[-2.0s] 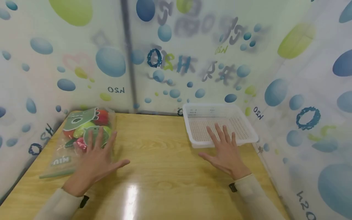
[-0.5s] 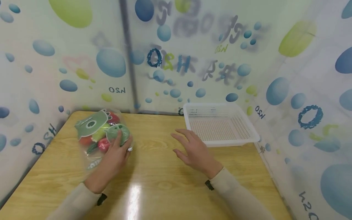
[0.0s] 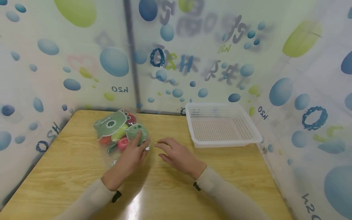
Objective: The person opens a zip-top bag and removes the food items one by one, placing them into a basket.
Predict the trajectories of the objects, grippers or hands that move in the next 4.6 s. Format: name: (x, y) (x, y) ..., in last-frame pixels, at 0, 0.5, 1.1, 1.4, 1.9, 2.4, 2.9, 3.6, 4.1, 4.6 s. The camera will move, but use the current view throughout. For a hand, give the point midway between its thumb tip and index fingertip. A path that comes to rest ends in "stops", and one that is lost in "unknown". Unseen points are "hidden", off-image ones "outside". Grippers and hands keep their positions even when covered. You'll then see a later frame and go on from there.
clear zip-top bag with green cartoon print: (120, 137) (139, 137) (141, 137) (141, 137) (140, 138) (139, 138) (140, 138) (140, 138) (140, 136) (142, 135)
yellow-green pear: (119, 133) (139, 134) (140, 133) (140, 134) (139, 134) (139, 134) (139, 134) (139, 133) (138, 131) (140, 130)
red apple: (123, 144) (141, 144) (141, 142) (141, 143) (140, 143) (139, 144) (139, 144) (139, 145) (139, 142) (141, 142)
left hand: (147, 143) (159, 150) (161, 152) (160, 152) (159, 152) (159, 151) (157, 152) (154, 154) (147, 154) (139, 154)
right hand: (154, 151) (159, 154) (161, 154) (160, 153) (161, 153) (160, 152) (161, 150) (159, 152) (164, 146) (171, 143)

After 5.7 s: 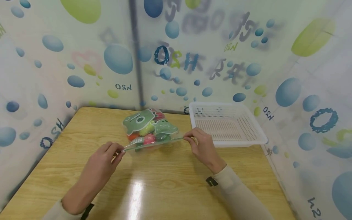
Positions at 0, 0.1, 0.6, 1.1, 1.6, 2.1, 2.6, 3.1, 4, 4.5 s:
clear zip-top bag with green cartoon print: (151, 131) (151, 132) (151, 134) (152, 137) (151, 137) (148, 137) (144, 140) stops
dark green avocado: hidden hidden hidden hidden (168, 143) (168, 143) (164, 141) (163, 143) (168, 140) (191, 125)
yellow-green pear: (147, 129) (147, 129) (147, 130) (148, 128) (149, 126) (147, 127) hidden hidden hidden (142, 141)
red apple: (149, 141) (149, 141) (150, 142) (153, 146) (155, 146) (157, 146) (158, 148) (158, 153) (159, 151) (154, 149)
yellow-green pear: hidden hidden hidden hidden hidden hidden hidden (157, 139) (157, 136) (150, 135)
left hand: (121, 153) (121, 154) (141, 152) (157, 141) (152, 133) (148, 131) (142, 134) (142, 133) (139, 134) (135, 135)
right hand: (181, 138) (181, 138) (181, 139) (180, 144) (177, 141) (164, 151) (162, 141) (163, 144) (166, 141) (186, 125)

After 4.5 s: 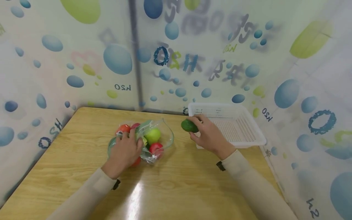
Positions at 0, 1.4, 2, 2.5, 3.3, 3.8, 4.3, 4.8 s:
clear zip-top bag with green cartoon print: (142, 141) (138, 141) (138, 142) (138, 142) (136, 143) stops
dark green avocado: (190, 126) (228, 119) (229, 123) stops
right hand: (185, 126) (225, 117) (221, 114) (197, 116) (147, 142) (138, 141) stops

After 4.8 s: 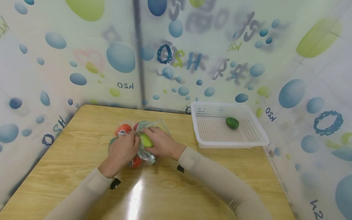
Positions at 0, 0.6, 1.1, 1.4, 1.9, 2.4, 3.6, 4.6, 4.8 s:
yellow-green pear: (146, 141) (148, 140) (156, 138) (160, 135) (178, 124) (202, 113) (220, 120) (222, 122) (222, 122)
left hand: (133, 137) (134, 139) (134, 139) (135, 139) (134, 140) (135, 140) (135, 142) (137, 141) (138, 142)
right hand: (139, 140) (144, 139) (150, 138) (156, 135) (172, 124) (197, 112) (217, 115) (214, 113) (210, 112)

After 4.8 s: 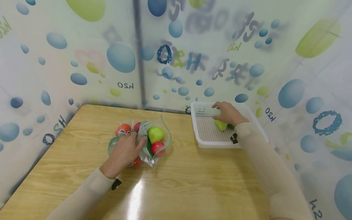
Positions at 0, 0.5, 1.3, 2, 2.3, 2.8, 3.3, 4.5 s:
red apple: (158, 148) (158, 148) (156, 149) (157, 149) (157, 149) (156, 149) (156, 146) (168, 137)
right hand: (210, 112) (192, 115) (151, 144) (152, 149) (152, 151) (152, 150) (152, 148) (162, 139)

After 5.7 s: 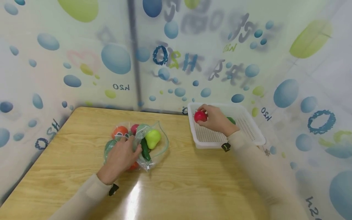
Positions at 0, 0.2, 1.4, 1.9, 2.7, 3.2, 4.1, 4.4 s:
red apple: (201, 117) (204, 115) (206, 121) stops
right hand: (195, 117) (199, 115) (201, 119) (201, 118) (183, 119) (156, 139) (149, 140) (149, 142)

